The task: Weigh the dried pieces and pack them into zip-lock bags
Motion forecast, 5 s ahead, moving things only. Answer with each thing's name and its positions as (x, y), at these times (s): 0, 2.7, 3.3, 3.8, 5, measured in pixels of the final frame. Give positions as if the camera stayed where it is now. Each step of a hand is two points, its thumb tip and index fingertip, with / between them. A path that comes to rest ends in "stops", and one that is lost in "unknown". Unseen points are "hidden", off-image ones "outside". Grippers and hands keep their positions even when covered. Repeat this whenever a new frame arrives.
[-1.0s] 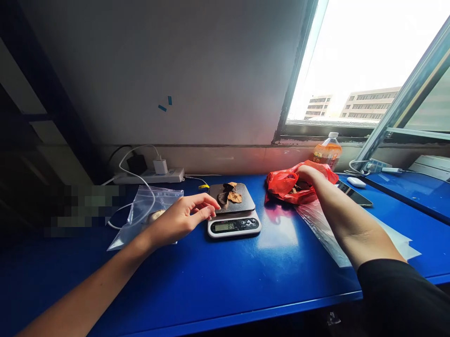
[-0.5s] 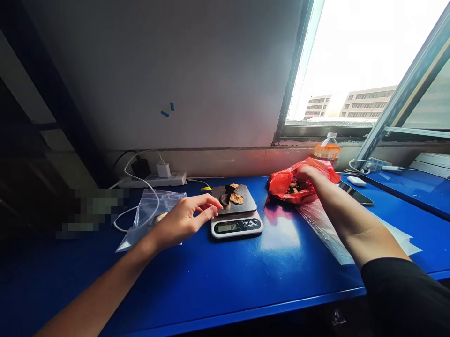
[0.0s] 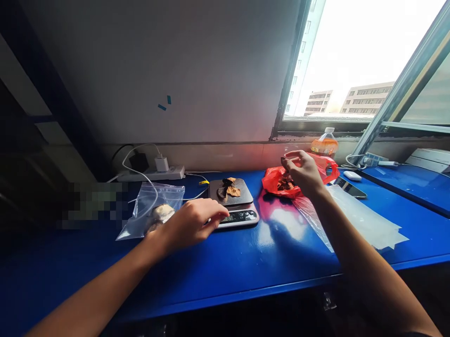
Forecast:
clear zip-lock bag: hidden hidden hidden (343, 215) (196, 269)
small oblong brown dried piece: (285, 162) (242, 188) stops
left hand: (221, 217)/(228, 219) (203, 192)/(207, 193) (211, 198)/(216, 199) (210, 197)/(215, 199) (218, 216)/(215, 219)

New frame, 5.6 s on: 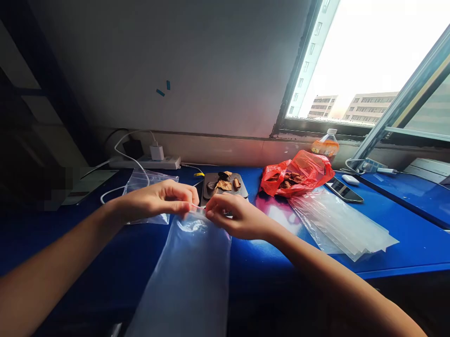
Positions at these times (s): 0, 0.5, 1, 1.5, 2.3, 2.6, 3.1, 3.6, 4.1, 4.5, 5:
clear zip-lock bag: (191, 271) (174, 230) (178, 214) (184, 214) (187, 215) (187, 219) (187, 215) (187, 216) (178, 200) (179, 200) (179, 210)
dark curled dried piece: (225, 175) (225, 175) (225, 175) (225, 175) (225, 175) (225, 175) (225, 175) (225, 175) (225, 175) (224, 177) (203, 187)
left hand: (195, 204)/(181, 220) (204, 203)/(201, 172) (210, 216)/(207, 170) (213, 218)/(207, 171) (212, 215)/(210, 177) (214, 217)/(211, 180) (212, 211)/(207, 173) (216, 219)/(209, 175) (207, 198)/(191, 160) (204, 198)/(188, 162) (212, 208)/(199, 171)
right hand: (209, 218)/(209, 219) (210, 204)/(207, 207) (230, 184)/(230, 183) (241, 180)/(238, 178) (223, 194)/(223, 199) (221, 199)/(218, 189) (224, 188)/(221, 192) (209, 202)/(210, 191) (244, 171)/(235, 167) (222, 182)/(218, 174) (210, 177)/(205, 182)

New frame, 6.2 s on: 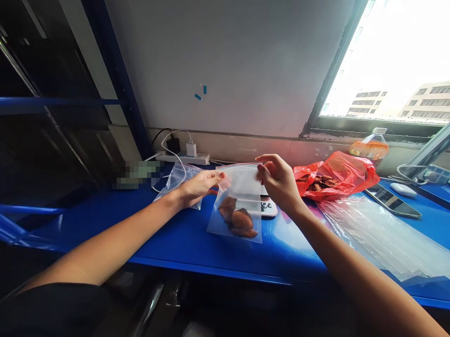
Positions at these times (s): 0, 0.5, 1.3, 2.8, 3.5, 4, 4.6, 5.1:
clear zip-lock bag: (237, 202) (225, 198) (225, 230) (224, 241) (221, 228) (203, 184) (199, 172) (222, 186)
flat tan dried slice: (242, 220) (230, 216) (221, 251) (217, 266) (217, 252) (205, 207) (202, 180) hidden
left hand: (229, 174)/(228, 180) (223, 171)/(223, 173) (237, 184)/(229, 198) (233, 195)/(232, 199) (228, 177)/(227, 182) (188, 146)/(187, 151) (193, 152)/(193, 156) (218, 179)/(220, 179)
right hand: (259, 167)/(257, 165) (256, 171)/(261, 180) (238, 186)/(238, 185) (237, 198)/(232, 187) (237, 189)/(238, 176) (252, 180)/(254, 172) (263, 168)/(264, 165) (240, 183)/(237, 183)

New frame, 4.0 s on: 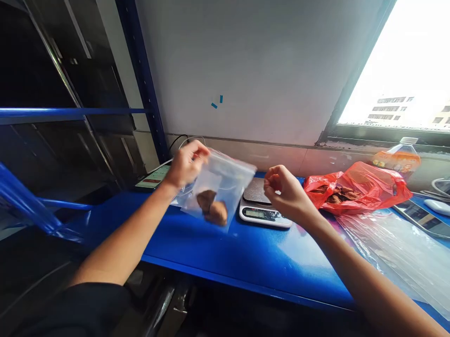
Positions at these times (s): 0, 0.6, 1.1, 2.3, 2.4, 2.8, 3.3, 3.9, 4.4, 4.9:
clear zip-lock bag: (218, 189) (215, 177) (238, 192) (240, 200) (247, 198) (241, 197) (259, 196) (236, 164) (225, 178) (225, 178)
flat tan dried slice: (219, 212) (217, 185) hidden (241, 220) (252, 219) (245, 216) (267, 218) (235, 182) hidden hidden
left hand: (206, 152)/(204, 156) (210, 158)/(210, 161) (234, 185)/(235, 185) (223, 168)/(219, 171) (225, 169)/(222, 173) (222, 166)/(218, 169) (240, 194)/(240, 186) (224, 171)/(220, 162) (207, 161)/(196, 146) (241, 198)/(242, 199)
right hand: (267, 188)/(269, 180) (279, 176)/(280, 173) (255, 190)/(252, 190) (268, 184)/(268, 187) (272, 180)/(270, 182) (271, 180)/(269, 183) (281, 168)/(281, 171) (325, 154)/(324, 152) (342, 187)/(342, 189) (324, 192)/(326, 196)

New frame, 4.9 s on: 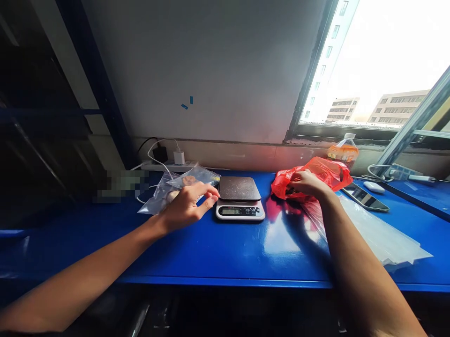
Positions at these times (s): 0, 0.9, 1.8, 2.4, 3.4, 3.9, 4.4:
pair of tan and dark dried pieces: hidden hidden (309, 144) (240, 183) stops
left hand: (215, 199)/(217, 200) (215, 206)/(218, 208) (218, 215)/(222, 216) (218, 214)/(221, 216) (219, 217)/(223, 218) stops

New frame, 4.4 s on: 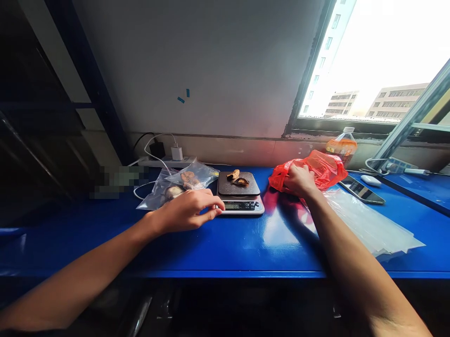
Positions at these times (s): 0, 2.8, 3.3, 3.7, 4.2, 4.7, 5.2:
clear zip-lock bag: hidden hidden (355, 218) (386, 201) (204, 213) (208, 209) (208, 208)
left hand: (218, 211)/(222, 213) (217, 211)/(222, 212) (217, 209)/(222, 210) (217, 210)/(223, 211) (210, 192)/(211, 203) (205, 192)/(209, 201) (205, 195)/(207, 204)

